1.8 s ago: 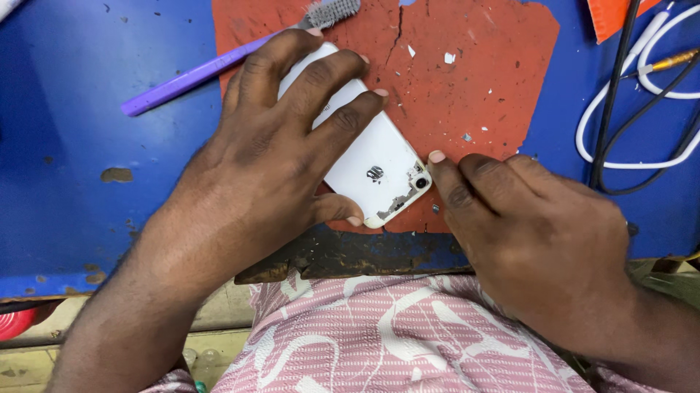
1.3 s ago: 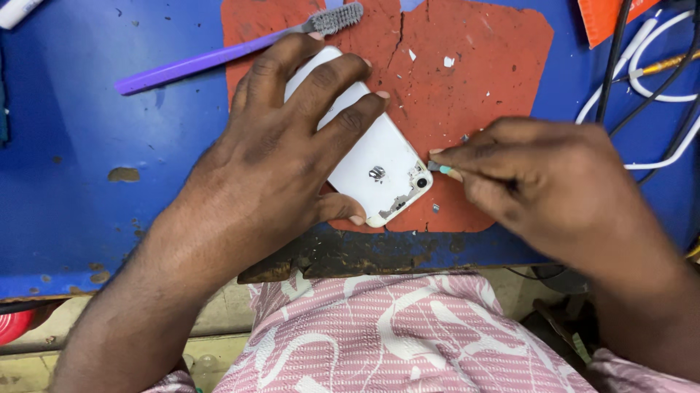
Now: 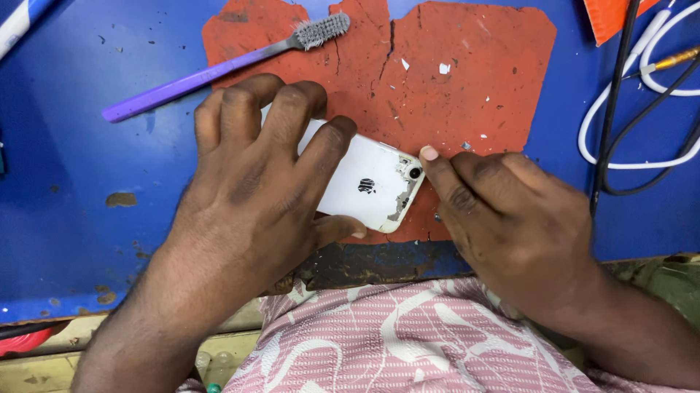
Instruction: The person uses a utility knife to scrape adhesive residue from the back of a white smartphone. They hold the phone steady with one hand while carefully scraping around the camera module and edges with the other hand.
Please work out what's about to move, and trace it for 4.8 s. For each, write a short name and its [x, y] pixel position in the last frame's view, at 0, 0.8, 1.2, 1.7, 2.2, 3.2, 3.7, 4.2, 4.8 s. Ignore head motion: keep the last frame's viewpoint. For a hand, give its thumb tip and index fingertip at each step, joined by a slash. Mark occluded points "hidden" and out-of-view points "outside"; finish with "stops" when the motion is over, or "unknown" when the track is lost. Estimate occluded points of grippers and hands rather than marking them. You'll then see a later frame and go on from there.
teal utility knife: [481, 194] [465, 176] [480, 183] [479, 192] [481, 179] [483, 194] [469, 177] [485, 142] [483, 146]
right hand: [441, 199]/[427, 152] [454, 180]/[431, 147] [449, 183]/[428, 147] [447, 193]/[428, 146] [446, 187]/[425, 148] [441, 198]/[431, 146] [463, 185]/[437, 150] [456, 162]/[428, 140] [452, 173]/[429, 154]

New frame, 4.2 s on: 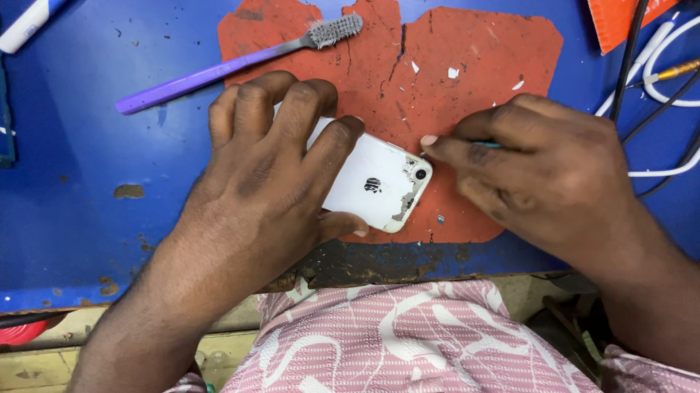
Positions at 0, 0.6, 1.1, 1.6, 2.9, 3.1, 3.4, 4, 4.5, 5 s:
white smartphone: [341, 165] [341, 166] [341, 168] [337, 168] [355, 135] stops
teal utility knife: [490, 146] [488, 150] [496, 149] [509, 151] [501, 184] stops
left hand: [361, 245]/[358, 129] [358, 244]/[358, 131] [360, 243]/[357, 131] [352, 243]/[356, 129] [379, 160]/[350, 70] [369, 158]/[345, 72] [363, 156]/[345, 70] [379, 190]/[357, 74] [386, 200]/[369, 72] [393, 200]/[384, 77]
right hand: [460, 165]/[434, 143] [456, 176]/[433, 156] [462, 178]/[434, 156] [468, 175]/[452, 154] [429, 221]/[434, 204] [431, 227]/[430, 204] [429, 229]/[428, 205] [427, 223]/[430, 204] [429, 232]/[428, 204] [425, 230]/[424, 205]

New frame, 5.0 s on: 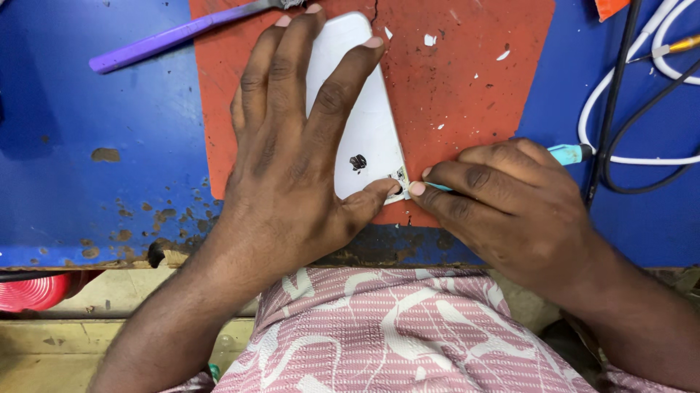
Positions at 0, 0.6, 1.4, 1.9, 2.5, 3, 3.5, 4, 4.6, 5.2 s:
teal utility knife: [498, 171] [490, 166] [496, 174] [493, 175] [500, 166] [498, 164] [513, 170] [502, 163] [500, 157] [518, 165]
right hand: [422, 220]/[420, 193] [419, 194]/[420, 176] [415, 224]/[420, 195] [425, 211]/[420, 187] [421, 212]/[428, 188] [423, 215]/[427, 191] [422, 201]/[421, 182] [429, 214]/[429, 191] [420, 211]/[422, 189] [430, 196]/[432, 183]

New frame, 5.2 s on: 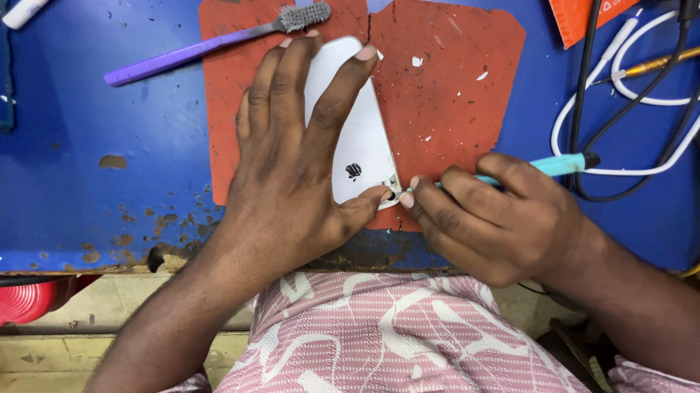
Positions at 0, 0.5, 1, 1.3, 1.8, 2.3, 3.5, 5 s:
white smartphone: [346, 124] [347, 127] [349, 131] [349, 132] [349, 131] [350, 131] [355, 131] [359, 131]
teal utility knife: [499, 177] [462, 200] [456, 200] [455, 201] [456, 202] [468, 183] [486, 151] [475, 186]
left hand: [380, 196]/[367, 63] [379, 203]/[361, 64] [387, 215]/[378, 88] [392, 219]/[381, 88] [389, 215]/[379, 88] [391, 212]/[384, 90] [399, 209]/[396, 88] [398, 213]/[396, 83]
right hand: [419, 205]/[421, 194] [427, 205]/[422, 182] [417, 203]/[422, 186] [415, 206]/[423, 189] [416, 204]/[424, 188] [418, 212]/[413, 186] [421, 201]/[419, 185] [443, 204]/[438, 181]

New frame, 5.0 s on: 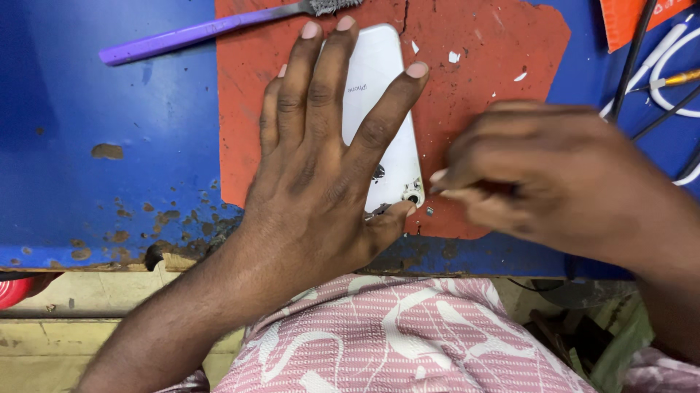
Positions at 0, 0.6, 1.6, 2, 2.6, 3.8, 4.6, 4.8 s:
white smartphone: [371, 124] [357, 124] [313, 161] [316, 165] [317, 164] [323, 185] [331, 200] [338, 191]
teal utility knife: [492, 188] [487, 208] [456, 185] [461, 187] [462, 184] [512, 181] [509, 196] [471, 196]
left hand: [405, 210]/[418, 75] [376, 199]/[389, 117] [361, 231]/[385, 182] [363, 232]/[387, 185] [363, 234]/[386, 184] [365, 232]/[384, 162] [372, 238]/[367, 166] [381, 236]/[377, 154]
right hand: [456, 205]/[453, 181] [465, 210]/[462, 182] [427, 187]/[429, 149] [426, 195]/[425, 154] [427, 194]/[426, 158] [494, 175]/[508, 147] [475, 203]/[476, 180] [443, 193]/[449, 168]

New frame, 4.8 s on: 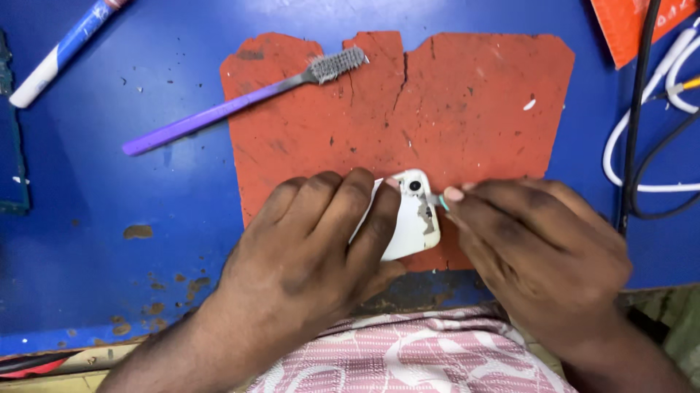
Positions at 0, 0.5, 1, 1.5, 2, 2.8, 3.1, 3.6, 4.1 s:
teal utility knife: [487, 216] [506, 215] [508, 227] [489, 185] [485, 204] [477, 195] [480, 193] [484, 178] [479, 199]
left hand: [400, 266]/[385, 187] [399, 273]/[403, 184] [391, 268]/[403, 180] [394, 264]/[404, 176] [393, 262]/[403, 185] [394, 261]/[399, 184] stops
right hand: [457, 215]/[460, 191] [441, 210]/[449, 189] [436, 219]/[439, 193] [473, 183]/[471, 158] [438, 198]/[437, 167] [444, 191]/[436, 168] [438, 192]/[425, 164] [444, 184]/[425, 163] [437, 201]/[434, 174]

